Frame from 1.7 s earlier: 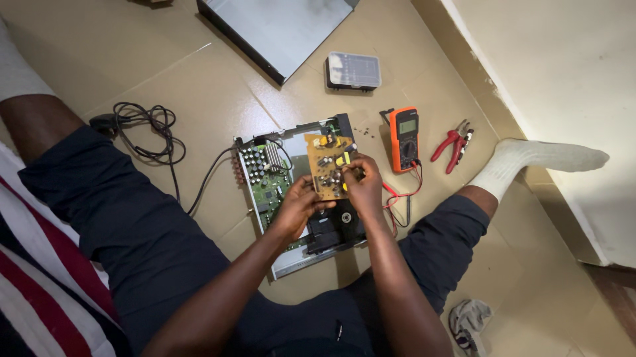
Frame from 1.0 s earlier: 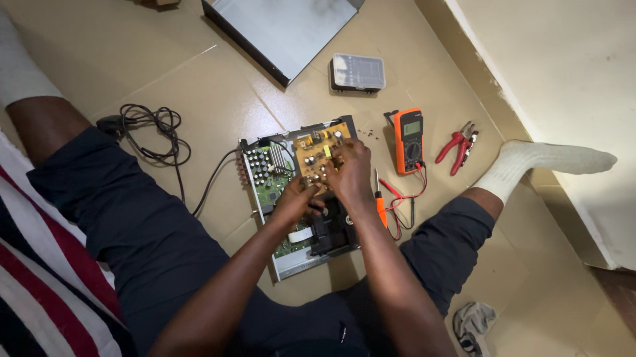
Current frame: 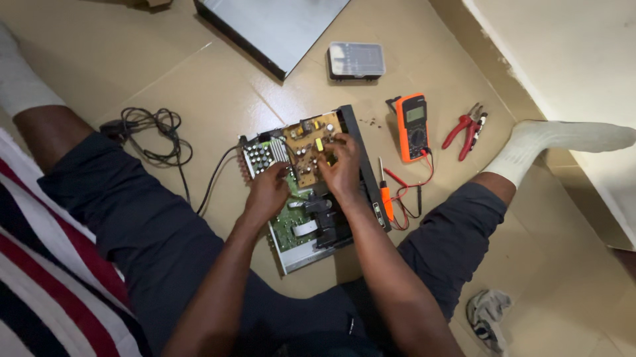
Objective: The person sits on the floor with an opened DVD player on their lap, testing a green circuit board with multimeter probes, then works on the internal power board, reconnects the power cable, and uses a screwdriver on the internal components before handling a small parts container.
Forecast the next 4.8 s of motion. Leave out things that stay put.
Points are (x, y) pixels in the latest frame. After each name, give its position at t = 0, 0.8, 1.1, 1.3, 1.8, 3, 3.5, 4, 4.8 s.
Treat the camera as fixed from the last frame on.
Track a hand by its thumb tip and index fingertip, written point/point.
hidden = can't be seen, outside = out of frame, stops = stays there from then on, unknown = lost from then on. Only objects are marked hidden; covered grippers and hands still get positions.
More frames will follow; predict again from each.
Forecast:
left hand: (284, 183)/(289, 163) (294, 184)/(293, 160) (296, 181)/(294, 158) (294, 183)/(293, 161) (299, 185)/(295, 163) (291, 182)/(295, 162) (283, 162)/(279, 150) (267, 158)/(258, 145) (273, 159)/(263, 145)
right hand: (316, 155)/(324, 146) (319, 159)/(326, 150) (320, 160)/(326, 145) (321, 159)/(326, 144) (319, 167)/(327, 145) (299, 182)/(305, 179) (309, 176)/(302, 168) stops

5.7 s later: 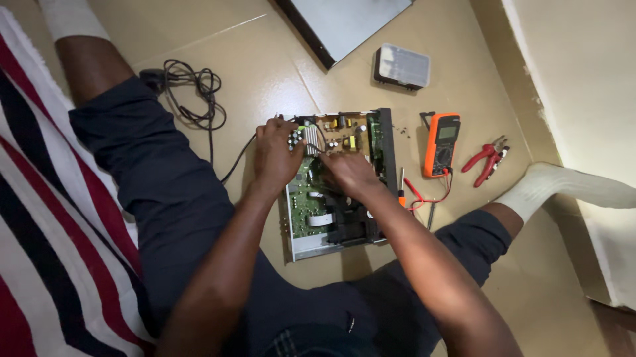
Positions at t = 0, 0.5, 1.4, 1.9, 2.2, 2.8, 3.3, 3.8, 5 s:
left hand: (303, 143)/(295, 126) (283, 159)/(296, 134) (286, 153)/(300, 141) (287, 152)/(300, 141) (286, 148)/(301, 141) (287, 149)/(299, 140) (289, 148)/(300, 141) (288, 150)/(300, 141) (315, 137)/(316, 96)
right hand: (326, 178)/(326, 160) (329, 179)/(327, 160) (328, 178)/(329, 157) (327, 178)/(325, 154) (327, 177)/(323, 154) (325, 171)/(323, 163) (325, 172)/(325, 160) (326, 172)/(322, 161) (382, 215)/(395, 206)

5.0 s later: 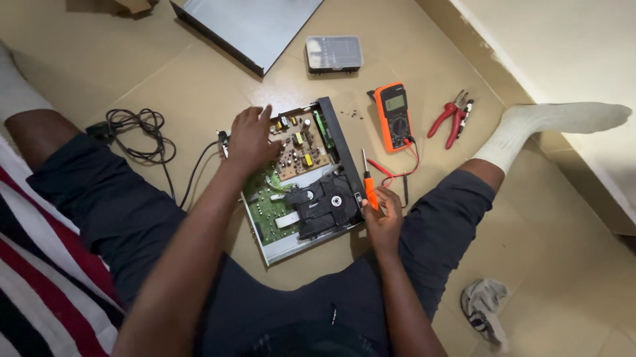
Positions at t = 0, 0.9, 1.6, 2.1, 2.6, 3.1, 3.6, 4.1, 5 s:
left hand: (281, 144)/(269, 105) (264, 151)/(268, 109) (275, 154)/(276, 120) (283, 148)/(281, 119) (290, 148)/(283, 120) (292, 146)/(287, 118) (296, 147)/(291, 121) stops
right hand: (366, 201)/(376, 190) (344, 201)/(352, 188) (295, 178)/(334, 133) (297, 181)/(333, 134) (301, 183)/(335, 137) (297, 177)/(337, 137) (298, 176)/(344, 135) (298, 174)/(343, 133) (308, 181)/(335, 140)

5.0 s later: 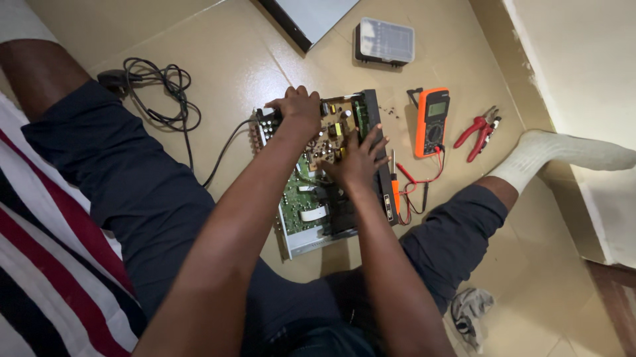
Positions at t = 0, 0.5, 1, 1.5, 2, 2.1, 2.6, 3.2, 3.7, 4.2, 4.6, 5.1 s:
opened DVD player: (326, 174) (326, 174) (326, 174) (326, 174) (326, 174) (326, 174) (326, 174) (326, 174) (326, 174) (337, 165) stops
orange-handled screwdriver: (395, 184) (395, 184) (395, 184) (395, 184) (395, 184) (395, 184) (395, 184) (395, 184) (395, 184) (421, 170) stops
left hand: (313, 128)/(310, 99) (313, 128)/(309, 100) (316, 124)/(310, 99) (311, 134)/(311, 98) (314, 121)/(308, 96) (313, 122)/(308, 95) (308, 134)/(308, 96) (289, 126)/(280, 107) (276, 124)/(260, 111) (269, 151)/(254, 129) (266, 177)/(245, 147) (287, 187)/(287, 167)
right hand: (318, 167)/(352, 129) (318, 169)/(355, 128) (320, 166)/(355, 126) (323, 167)/(356, 127) (322, 169)/(354, 128) (322, 169)/(354, 128) (324, 164)/(355, 127) (376, 224)/(397, 209) (378, 191)/(390, 179) (379, 167)/(397, 155) (375, 160)/(393, 141) (302, 203)/(311, 174)

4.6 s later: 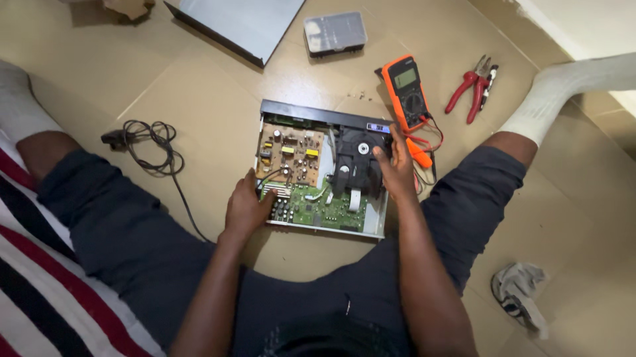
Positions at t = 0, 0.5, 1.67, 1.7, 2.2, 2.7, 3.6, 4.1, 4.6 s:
left hand: (274, 191)/(250, 168) (294, 195)/(290, 177) (297, 191)/(296, 184) (297, 192)/(296, 184) (301, 197)/(298, 186) (303, 196)/(302, 185) (305, 197)/(301, 188) (306, 196)/(302, 186) (277, 163)/(276, 140)
right hand: (375, 149)/(392, 126) (312, 207)/(313, 178) (313, 228)/(314, 188) (313, 229)/(315, 189) (318, 232)/(318, 191) (314, 233)/(319, 191) (312, 231)/(318, 191) (311, 233)/(318, 191) (332, 173)/(336, 151)

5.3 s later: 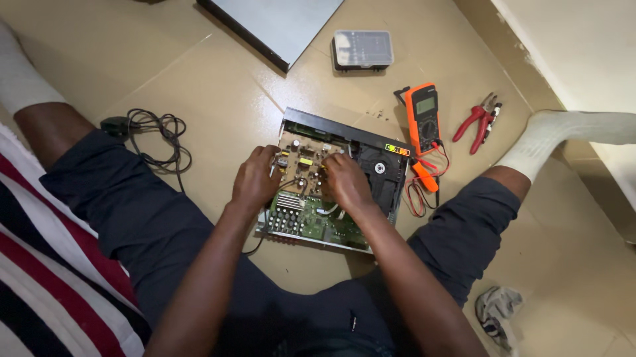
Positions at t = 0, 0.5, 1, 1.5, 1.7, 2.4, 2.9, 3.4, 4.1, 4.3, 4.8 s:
opened DVD player: (334, 181) (334, 181) (333, 180) (332, 183) (328, 177) (329, 178) (324, 173) stops
black power cord with plug: (154, 139) (154, 139) (154, 139) (154, 139) (154, 139) (154, 139) (154, 139) (154, 139) (154, 139) (154, 139) (138, 131)
left hand: (276, 168)/(277, 151) (277, 169)/(274, 149) (267, 166)/(260, 151) (256, 173)/(253, 162) (256, 174)/(248, 163) (253, 167)/(253, 152) (261, 167)/(261, 159) (261, 162)/(263, 154) (255, 123)/(243, 107) (254, 118)/(248, 111) (179, 127)/(132, 78)
right hand: (331, 174)/(327, 164) (334, 177)/(335, 163) (382, 197)/(395, 186) (389, 177)/(385, 166) (380, 166)/(378, 153) (364, 184)/(377, 167) (364, 183)/(376, 166) (360, 178)/(373, 162) (366, 165)/(386, 149) (364, 171)/(376, 159) (366, 176)/(381, 162)

